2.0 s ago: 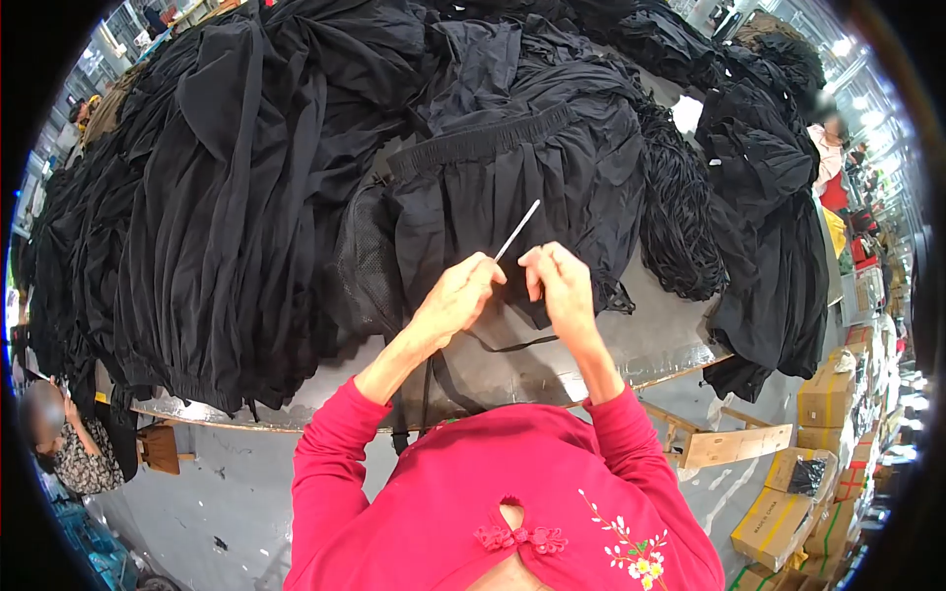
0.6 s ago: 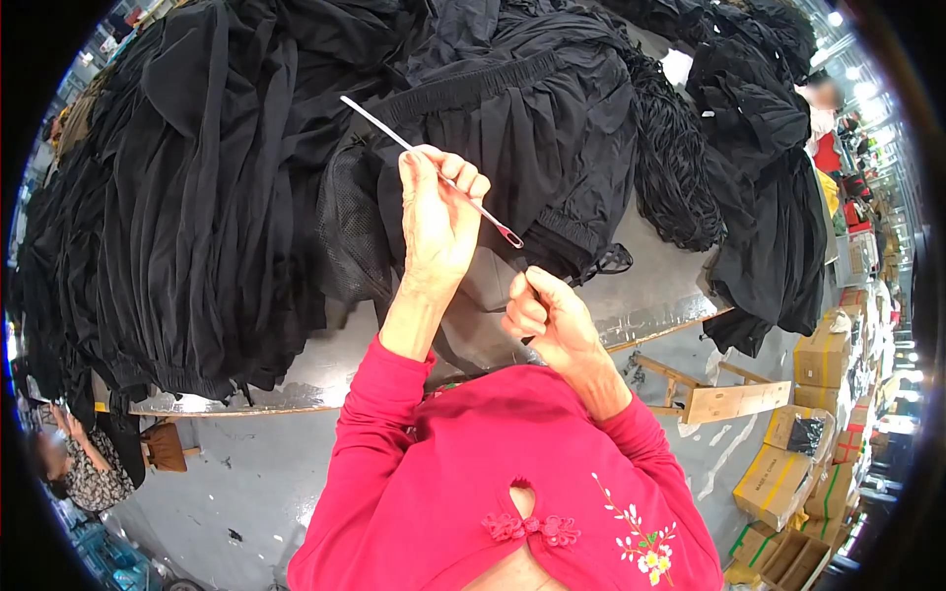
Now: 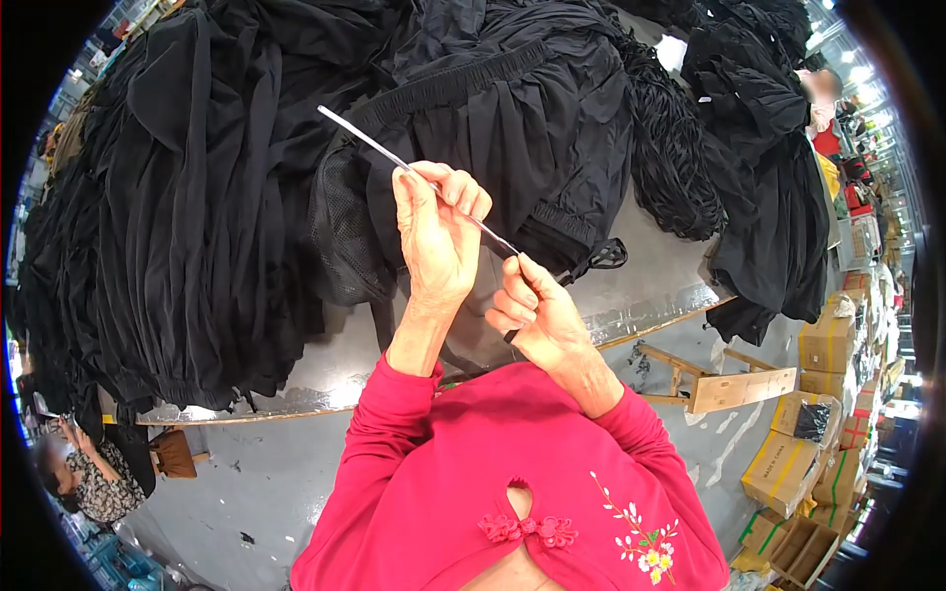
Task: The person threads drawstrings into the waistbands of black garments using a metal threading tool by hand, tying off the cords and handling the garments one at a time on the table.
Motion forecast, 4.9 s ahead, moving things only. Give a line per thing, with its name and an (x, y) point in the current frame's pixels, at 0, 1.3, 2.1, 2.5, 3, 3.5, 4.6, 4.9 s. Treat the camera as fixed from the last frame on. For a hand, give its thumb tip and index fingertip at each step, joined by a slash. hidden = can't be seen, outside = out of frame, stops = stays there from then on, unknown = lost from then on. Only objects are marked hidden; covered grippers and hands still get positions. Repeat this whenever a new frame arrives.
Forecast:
metal threading tool: (424, 182) (620, 3) (515, 61) (472, 93) (455, 179) (470, 194) hidden hidden
black elastic-waist pants: (480, 126) (516, 99) (857, 256) (471, 192) (479, 197) (461, 197) (516, 152) (561, 147)
black drawstring: (562, 281) (538, 319) (537, 295) (536, 285) (575, 283) (532, 275) (585, 293) (603, 317)
left hand: (404, 175)/(437, 177) (551, 92)/(527, 79) (632, 423)/(600, 372) (383, 229)/(359, 213) (418, 198)/(397, 204) (377, 197)/(369, 215) (567, 209)/(552, 207) (589, 242)/(581, 224)
right hand: (526, 256)/(511, 270) (637, 62)/(623, 72) unknown

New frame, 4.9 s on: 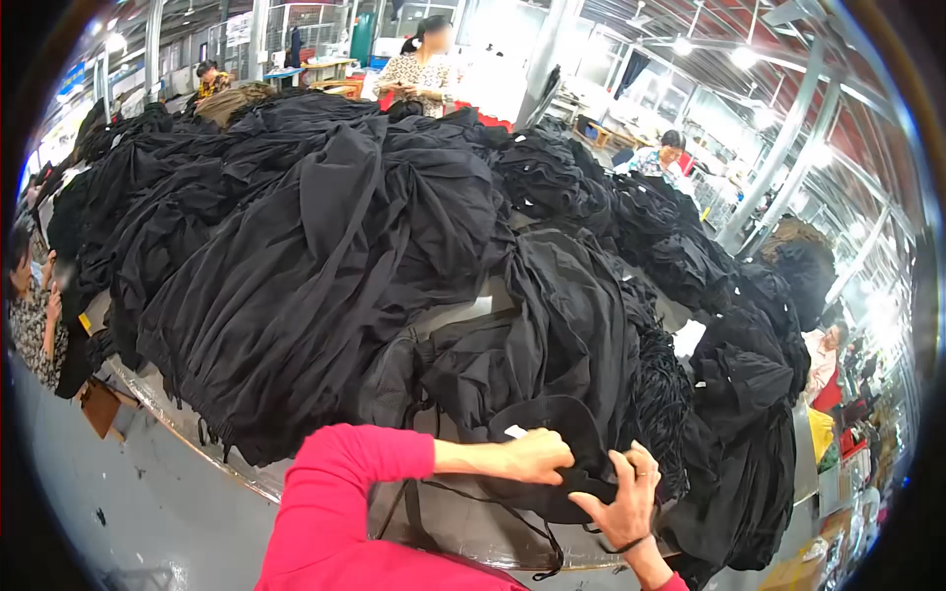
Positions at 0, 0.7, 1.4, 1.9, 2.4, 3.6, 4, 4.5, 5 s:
black elastic-waist pants: (559, 414) (550, 422) (590, 466) (552, 440) (547, 438) (534, 453) (517, 466) (524, 470) (506, 478)
left hand: (554, 481)/(553, 468) (537, 485)/(519, 477) outside/(402, 559) (521, 542)/(512, 529) (506, 522)/(488, 511) (553, 531)/(561, 515) (540, 525)/(538, 517) (472, 477)/(453, 469) (512, 572)/(491, 549)
right hand: (576, 497)/(610, 462) (586, 500)/(608, 482) (685, 400)/(704, 410) (516, 554)/(547, 524) (507, 543)/(535, 513) (539, 527)/(576, 502) (536, 540)/(562, 527) (624, 476)/(620, 466) (583, 484)/(581, 482)

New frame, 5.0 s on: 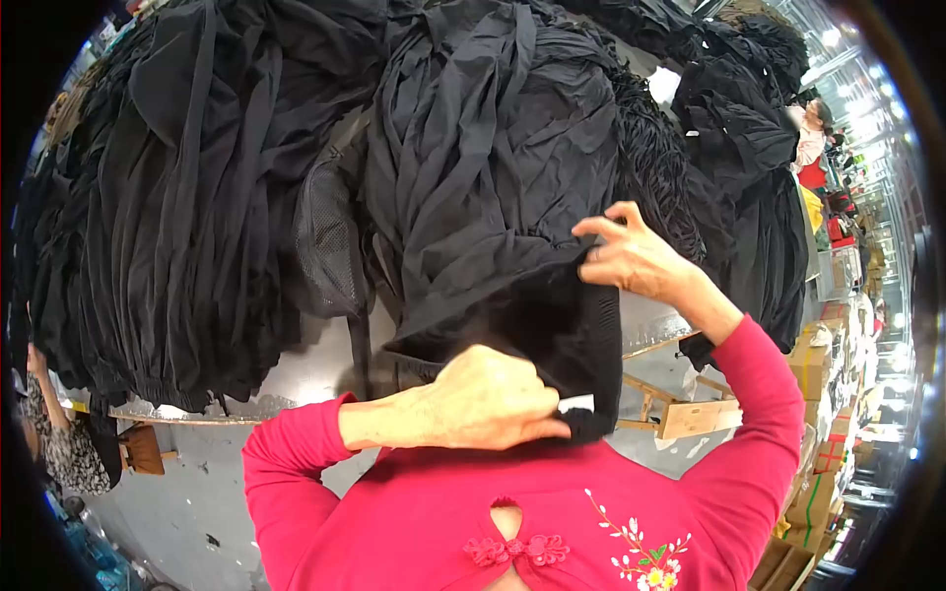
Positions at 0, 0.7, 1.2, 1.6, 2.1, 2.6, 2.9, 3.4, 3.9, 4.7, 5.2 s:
metal threading tool: hidden hidden hidden hidden hidden hidden hidden hidden hidden (465, 173) (448, 146)
black elastic-waist pants: (503, 288) (430, 281) (357, 326) (495, 208) (808, 264) (523, 200) (508, 202) (517, 204) (510, 225) (534, 220) (552, 222)
left hand: (553, 423)/(516, 402) (358, 465)/(321, 428) (114, 465)/(137, 437) (571, 254)/(546, 239) (743, 570)/(765, 527) (447, 242)/(420, 223) (543, 248)/(530, 240) (546, 256)/(535, 234) (483, 141)/(481, 166) (483, 205)/(506, 207) (397, 128)/(474, 130)
right hand: (603, 268)/(599, 266) (482, 184)/(476, 161) (481, 234)/(485, 200) (552, 235)/(553, 194) unknown

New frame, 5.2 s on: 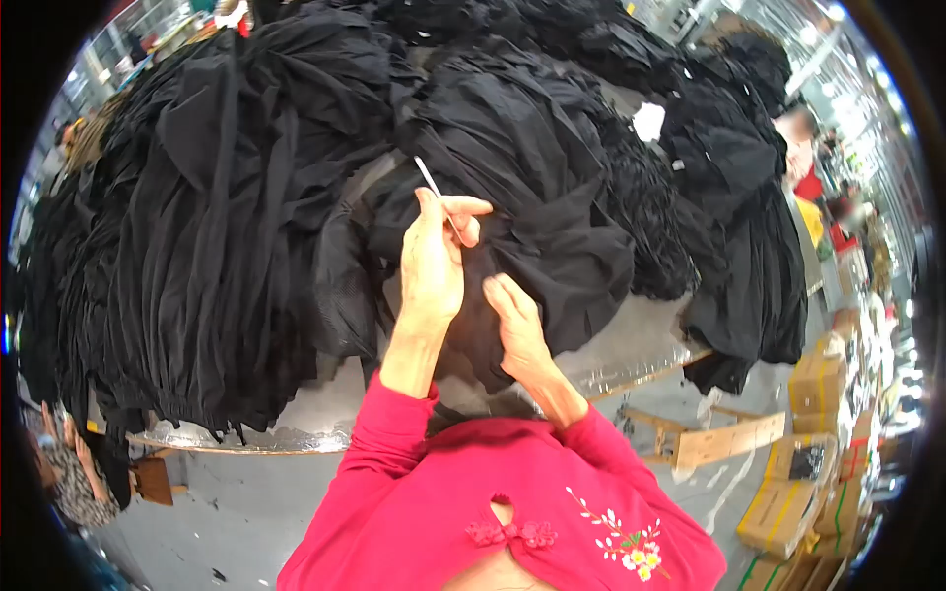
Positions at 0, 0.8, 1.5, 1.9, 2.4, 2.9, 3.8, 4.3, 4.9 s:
metal threading tool: (439, 199) (369, 205) (324, 211) (335, 201) (256, 185) (281, 172) (305, 153) (248, 199) (343, 258)
black elastic-waist pants: (532, 259) (437, 245) (485, 257) (484, 283) (517, 272) (494, 277) (507, 332) (482, 332) (495, 360)
black drawstring: hidden hidden (365, 249) (386, 247) (349, 210) (362, 243) (353, 276) (476, 369) (408, 371)
left hand: (397, 186)/(460, 185) (236, 113)/(232, 130) (246, 163)/(261, 183) (245, 158)/(265, 176) (182, 166)/(191, 182) (187, 143)/(205, 163) (215, 106)/(215, 137) (154, 136)/(167, 169) (301, 199)/(300, 210)
right hand: (486, 290)/(485, 302) (517, 343)/(552, 312) (445, 315)/(462, 304) (507, 358)/(529, 342) (611, 317)/(631, 314) (461, 330)/(472, 300) (438, 350)/(444, 309) (497, 384)/(505, 370) (431, 364)/(449, 344)

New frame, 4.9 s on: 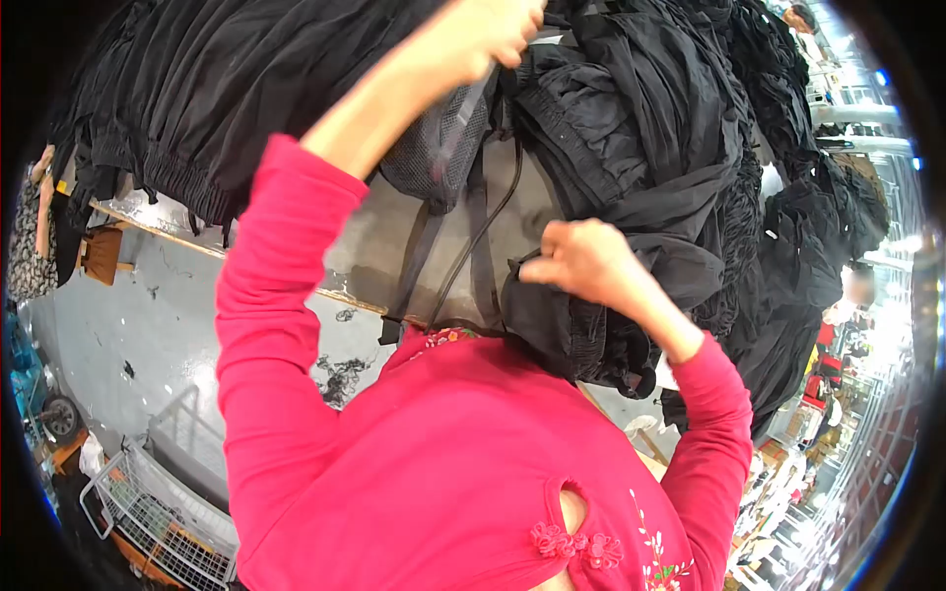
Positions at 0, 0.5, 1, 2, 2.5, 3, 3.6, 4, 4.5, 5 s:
metal threading tool: (476, 92) (504, 182) (547, 197) stops
black elastic-waist pants: (606, 303) (607, 289) (603, 290) (601, 292) (605, 297) (620, 312) (635, 298) (624, 289) (604, 295) (607, 295)
black drawstring: (525, 263) (675, 196) (685, 206) (696, 256) (701, 294) (703, 356) (674, 390) (675, 299) (671, 292) (673, 290)
left hand: (524, 1)/(515, 11) (567, 93)/(546, 94) (674, 157)/(695, 198) (704, 252)/(682, 250) (677, 291)/(655, 304) (657, 325)/(635, 337) (673, 305)/(665, 306) (658, 309)/(661, 312) (674, 282)/(668, 285) (671, 278)/(657, 285)
right hand: (538, 265)/(561, 254) (691, 206)/(677, 214) (687, 217)/(670, 219) (727, 252)/(697, 210) (761, 285)/(750, 288) (771, 374)/(757, 381) (670, 401)/(661, 383) (659, 324)/(687, 279) (680, 308)/(666, 312) (678, 304)/(679, 303)

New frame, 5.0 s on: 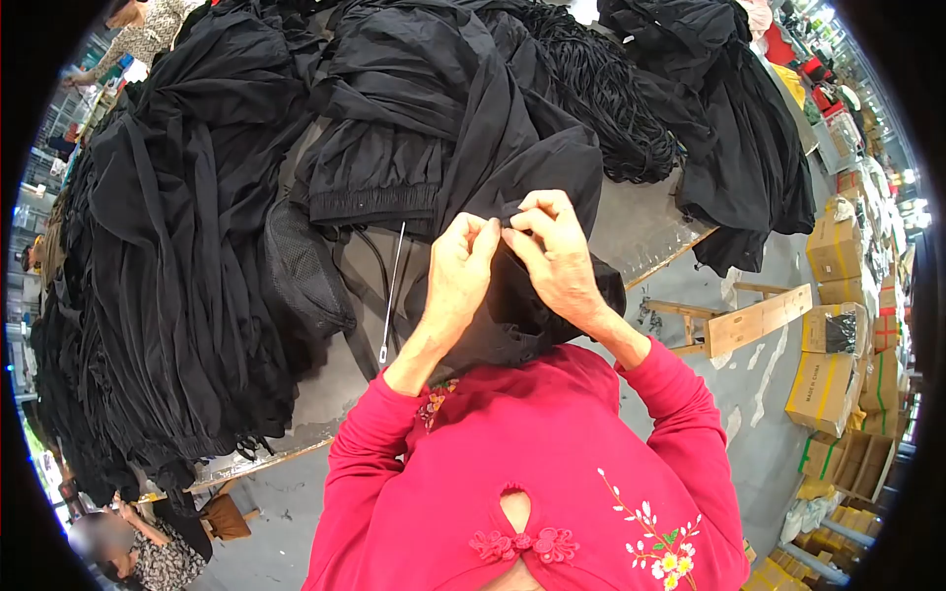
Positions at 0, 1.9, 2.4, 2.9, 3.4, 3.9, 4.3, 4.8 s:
metal threading tool: (393, 293) (393, 293) (393, 293) (399, 251) (424, 299) (500, 202) (578, 162) (555, 135)
black elastic-waist pants: (517, 259) hidden (220, 313) (182, 202) stops
black drawstring: hidden hidden hidden hidden hidden hidden (607, 149) (584, 135)

